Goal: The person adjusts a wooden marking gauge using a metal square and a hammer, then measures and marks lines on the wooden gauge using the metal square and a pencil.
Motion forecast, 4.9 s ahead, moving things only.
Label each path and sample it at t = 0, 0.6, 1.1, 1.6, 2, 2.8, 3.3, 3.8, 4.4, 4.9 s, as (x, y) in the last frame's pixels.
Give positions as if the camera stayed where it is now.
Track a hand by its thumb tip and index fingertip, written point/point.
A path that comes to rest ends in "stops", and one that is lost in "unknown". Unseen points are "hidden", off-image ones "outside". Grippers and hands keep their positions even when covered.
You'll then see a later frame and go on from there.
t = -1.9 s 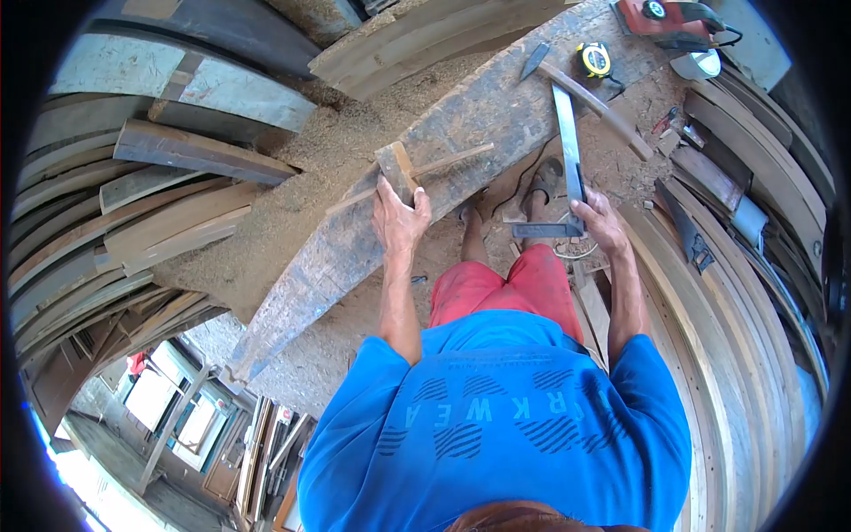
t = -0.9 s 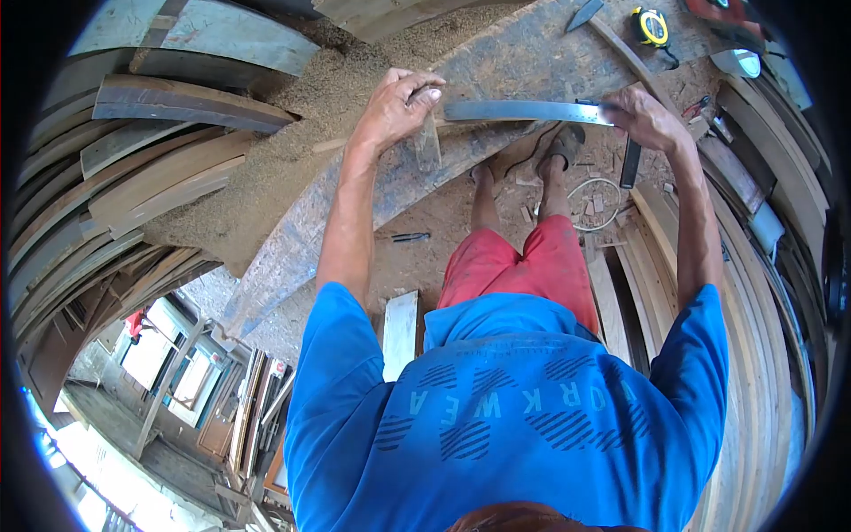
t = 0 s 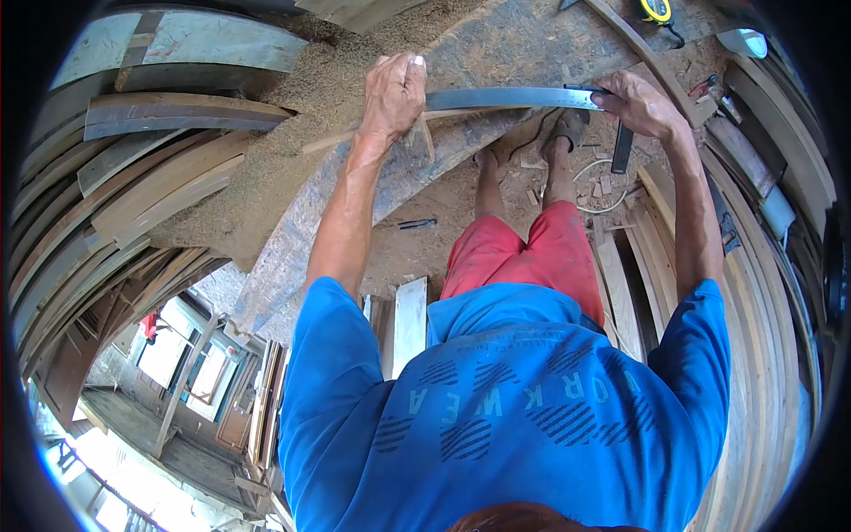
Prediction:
wooden marking gauge: (418, 129) (415, 128) (419, 126) (419, 130) (418, 131) (420, 134) (419, 134) (410, 132) (411, 141) (406, 144)
metal try square: (521, 97) (519, 97) (522, 94) (525, 96) (521, 97) (529, 94) (528, 90) (524, 100) (544, 94) (516, 106)
black pencil: (586, 88) (578, 87) (581, 89) (591, 86) (579, 85) (577, 80) (582, 55) (638, 87) (655, 99) (622, 95)
left hand: (421, 61)/(420, 72) (442, 67)/(439, 62) (429, 56)/(426, 54) (431, 60)/(435, 63) (436, 64)/(433, 61) (452, 104)/(446, 91) (454, 104)/(441, 92) (449, 104)/(440, 94) (438, 72)/(424, 80) (433, 72)/(421, 82)
right hand: (595, 96)/(599, 97) (588, 92)/(592, 92) (588, 94)/(595, 94) (599, 95)/(602, 90) (586, 90)/(586, 84) (585, 89)/(591, 84) (589, 65)/(597, 55) (628, 87)/(629, 83) (637, 101)/(626, 109) (603, 100)/(596, 113)

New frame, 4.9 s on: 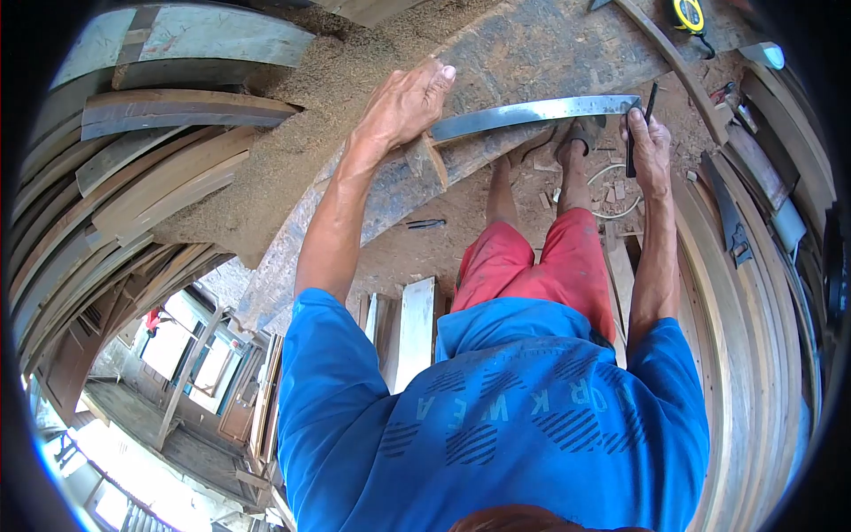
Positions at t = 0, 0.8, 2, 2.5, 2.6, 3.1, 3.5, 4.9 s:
black pencil: (650, 105) (643, 107) (674, 132) (579, 164) (573, 163) (567, 161) (568, 161) (632, 148)
left hand: (452, 71)/(437, 81) (458, 132)/(448, 120) stops
right hand: (631, 109)/(622, 123) (627, 108)/(619, 126) (663, 117)/(649, 103) (547, 143)/(547, 134) (541, 146)/(539, 129) (532, 143)/(533, 134) (534, 142)/(533, 135) (627, 130)/(623, 127)

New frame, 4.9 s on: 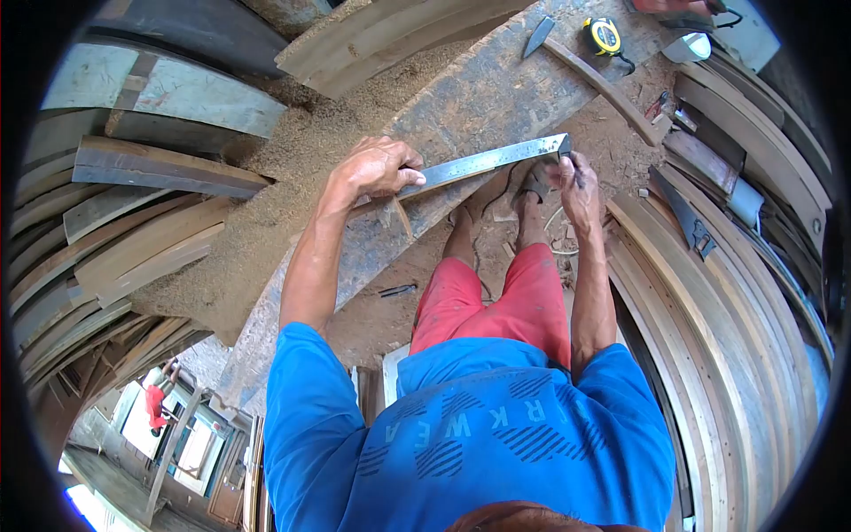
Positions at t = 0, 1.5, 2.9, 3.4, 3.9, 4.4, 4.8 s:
black pencil: (576, 172) (588, 188) (573, 185) (573, 187) (574, 193) (574, 183) (572, 175)
left hand: (419, 182)/(412, 170) (435, 142)/(408, 150) (421, 182)/(410, 170) (420, 183)/(409, 171) (424, 173)/(409, 168) (411, 145)/(395, 161) (421, 169)/(414, 164)
right hand: (568, 157)/(565, 157) (574, 168)/(572, 179) (561, 164)/(562, 169) (559, 170)/(560, 177) (561, 175)/(561, 191) (561, 161)/(562, 169) (556, 154)/(560, 162)

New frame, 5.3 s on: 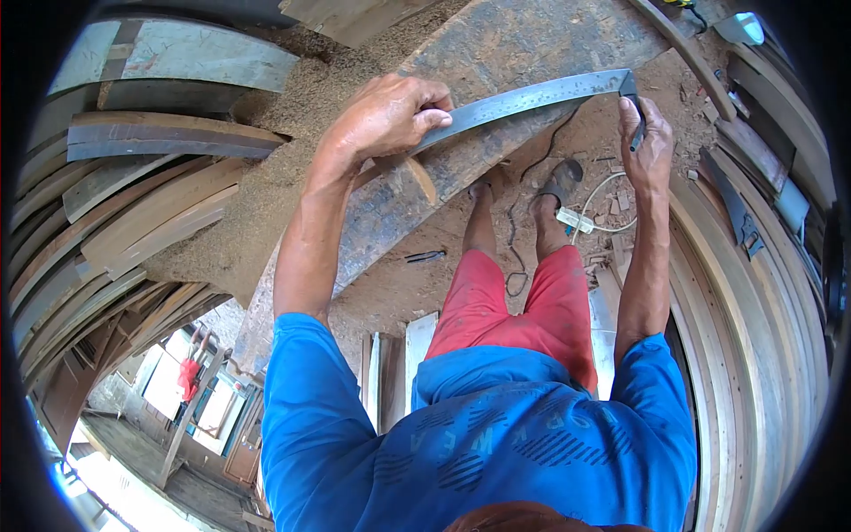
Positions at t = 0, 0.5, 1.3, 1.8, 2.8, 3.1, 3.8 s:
wooden marking gauge: (408, 165) (404, 168) (399, 163) (394, 164) (383, 173) (385, 174) (397, 171)
metal try square: (524, 98) (527, 84) (522, 97) (523, 107) (512, 112) (512, 116) (513, 106)
black pencil: (638, 130) (627, 117) (639, 129) (635, 146) (640, 142) (635, 141) (635, 135)
left hand: (446, 121)/(440, 110) (445, 119)/(439, 103) (449, 121)/(442, 111) (449, 118)/(447, 101) (398, 230)/(368, 149) (402, 228)/(370, 149) (387, 135)/(379, 118)
right hand: (623, 98)/(625, 106) (617, 83)/(621, 91) (620, 93)/(621, 104) (618, 113)/(620, 134) (620, 112)/(616, 126) (616, 112)/(616, 126) (618, 102)/(620, 114)

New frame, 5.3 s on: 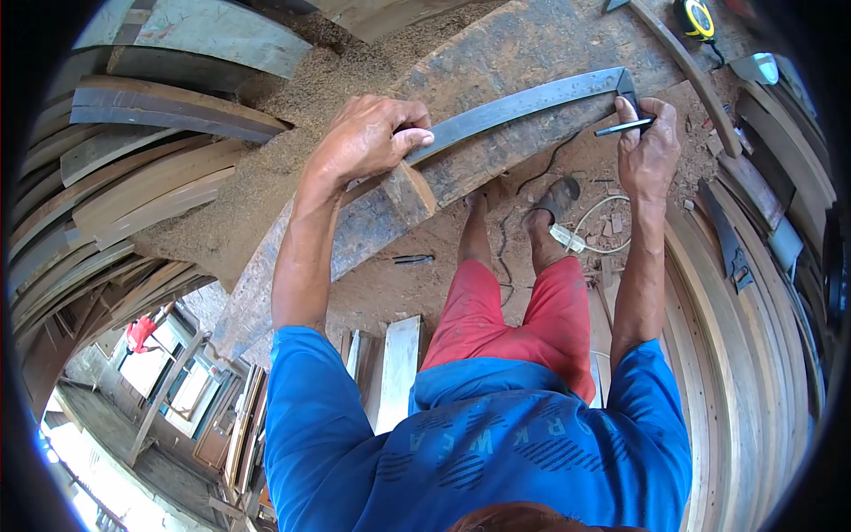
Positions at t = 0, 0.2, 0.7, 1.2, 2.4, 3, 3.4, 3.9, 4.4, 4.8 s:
black pencil: (625, 126) (630, 118) (628, 105) (675, 163) (568, 133) stops
right hand: (624, 98)/(642, 104) (620, 97)/(638, 99) (617, 83)/(634, 85) (633, 98)/(632, 65) (527, 124)/(525, 111) (524, 129)/(520, 115) stops

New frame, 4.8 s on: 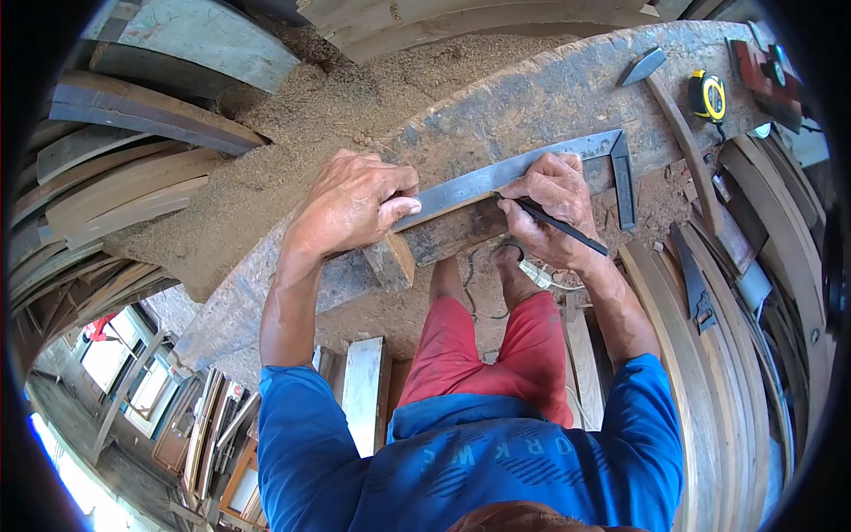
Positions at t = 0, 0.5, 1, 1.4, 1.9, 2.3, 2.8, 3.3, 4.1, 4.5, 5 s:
wooden marking gauge: (384, 246) (382, 249) (383, 248) (384, 246) (383, 247) (384, 248) (384, 248) (383, 247) (370, 231) (380, 215) (170, 509)
metal try square: (509, 169) (504, 171) (504, 171) (505, 170) (506, 169) (506, 170) (506, 169) (508, 170) (540, 162) (649, 262) hidden
black pencil: (556, 223) (554, 220) (553, 222) (555, 221) (557, 221) (555, 221) (554, 220) (567, 224) (648, 252) (649, 420) outside
left hand: (415, 209)/(401, 196) (414, 209)/(399, 197) (413, 209)/(398, 198) (413, 209)/(398, 197) (414, 209)/(399, 197) (414, 209)/(400, 197) (416, 207)/(398, 197) (416, 210)/(401, 198) (348, 274)/(361, 273) (330, 200)/(356, 195) (111, 477)/(134, 495)
right hand: (511, 210)/(513, 197) (513, 210)/(514, 198) (511, 209)/(513, 198) (512, 209)/(512, 197) (514, 211)/(514, 197) (512, 208)/(512, 195) (512, 208)/(511, 194) (520, 211)/(515, 199) (632, 215)/(629, 216) (662, 371)/(655, 343) outside

